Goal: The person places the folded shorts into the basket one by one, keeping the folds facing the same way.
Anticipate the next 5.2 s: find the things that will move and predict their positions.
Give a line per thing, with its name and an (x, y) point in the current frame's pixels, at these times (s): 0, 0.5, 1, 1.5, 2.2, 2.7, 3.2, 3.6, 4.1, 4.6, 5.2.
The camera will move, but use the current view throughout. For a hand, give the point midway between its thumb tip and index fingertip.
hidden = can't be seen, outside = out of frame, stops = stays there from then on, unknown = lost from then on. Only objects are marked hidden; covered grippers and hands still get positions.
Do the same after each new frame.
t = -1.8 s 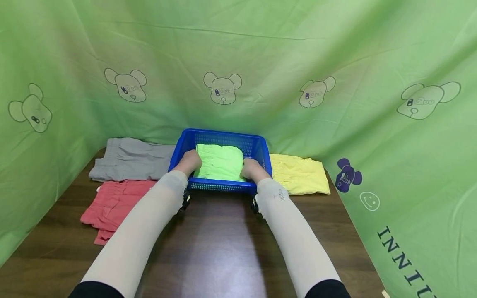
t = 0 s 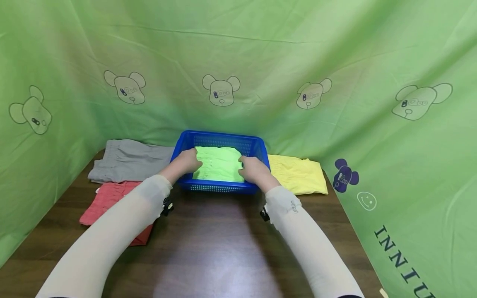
coral red folded shorts: (111, 204) (111, 204) (111, 204) (111, 204) (111, 204) (111, 204) (111, 204) (111, 204) (111, 204) (133, 214) (130, 215)
left hand: (202, 155) (206, 159) (204, 168) (203, 171) (191, 186) (173, 193) (152, 194) (137, 194) (125, 200) (121, 202) (120, 204)
right hand: (243, 164) (243, 165) (242, 169) (240, 172) (230, 184) (213, 194) (191, 203) (178, 208) (167, 213) (155, 219) (146, 225)

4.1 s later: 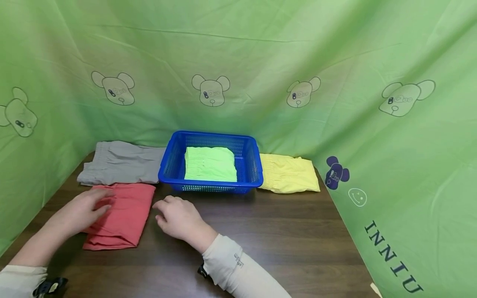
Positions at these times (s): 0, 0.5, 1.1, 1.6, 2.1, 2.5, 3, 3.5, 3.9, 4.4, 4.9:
coral red folded shorts: (118, 216) (119, 216) (116, 216) (117, 216) (117, 216) (120, 216) (126, 217) (133, 219) (138, 219) (148, 220) (157, 221)
left hand: (115, 202) (111, 205) (110, 207) (111, 209) (112, 209) (116, 212) (123, 213) (131, 212) (135, 212) (143, 215) (152, 216)
right hand: (158, 214) (146, 221) (136, 227) (133, 229) (134, 228) (137, 228) (143, 231) (150, 231) (156, 232) (165, 233) (174, 234)

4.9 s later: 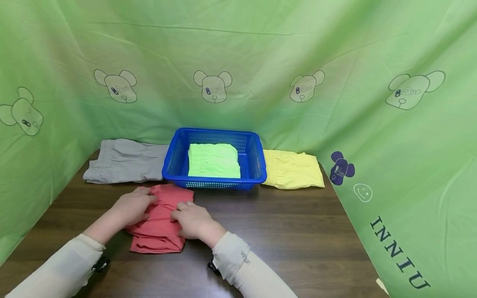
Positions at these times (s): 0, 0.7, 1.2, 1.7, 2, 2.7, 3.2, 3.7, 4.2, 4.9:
coral red folded shorts: (161, 218) (171, 219) (179, 219) (187, 220) (192, 220) (203, 220) (212, 219) stops
left hand: (156, 213) (167, 213) (173, 214) (181, 214) (185, 215) (196, 215) (205, 215) (208, 214) (205, 212) (195, 209)
right hand: (178, 231) (189, 231) (197, 232) (205, 233) (210, 232) (222, 233) (231, 231) stops

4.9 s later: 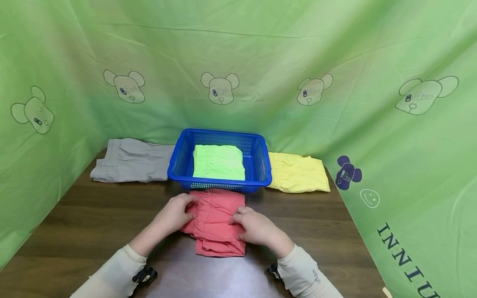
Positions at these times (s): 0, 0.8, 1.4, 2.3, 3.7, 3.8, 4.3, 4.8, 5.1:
right hand: (239, 233) (238, 224) (247, 209) (245, 210) stops

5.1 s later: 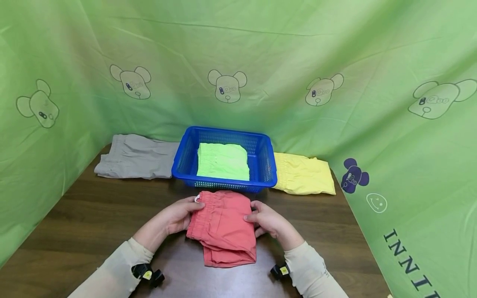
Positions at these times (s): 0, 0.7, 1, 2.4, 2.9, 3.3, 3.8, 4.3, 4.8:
coral red folded shorts: (223, 227) (222, 223) (221, 224) (221, 218) (221, 207) (223, 195) (224, 184) (224, 174) (226, 163)
left hand: (209, 203) (207, 196) (207, 196) (203, 196) (203, 185) (205, 174) (206, 160) (208, 151) (210, 143)
right hand: (249, 214) (247, 213) (247, 211) (248, 206) (250, 194) (251, 183) (252, 170) (252, 163) (253, 153)

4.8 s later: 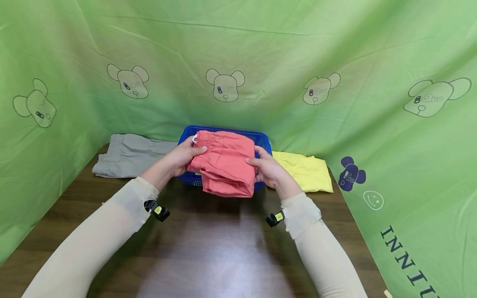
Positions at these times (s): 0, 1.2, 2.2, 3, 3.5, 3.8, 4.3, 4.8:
coral red folded shorts: (224, 162) (223, 151) (223, 152) (223, 153) (222, 155) stops
right hand: (252, 152) (248, 144) (248, 146) (247, 150) (246, 153) (245, 155) (244, 158) (245, 161)

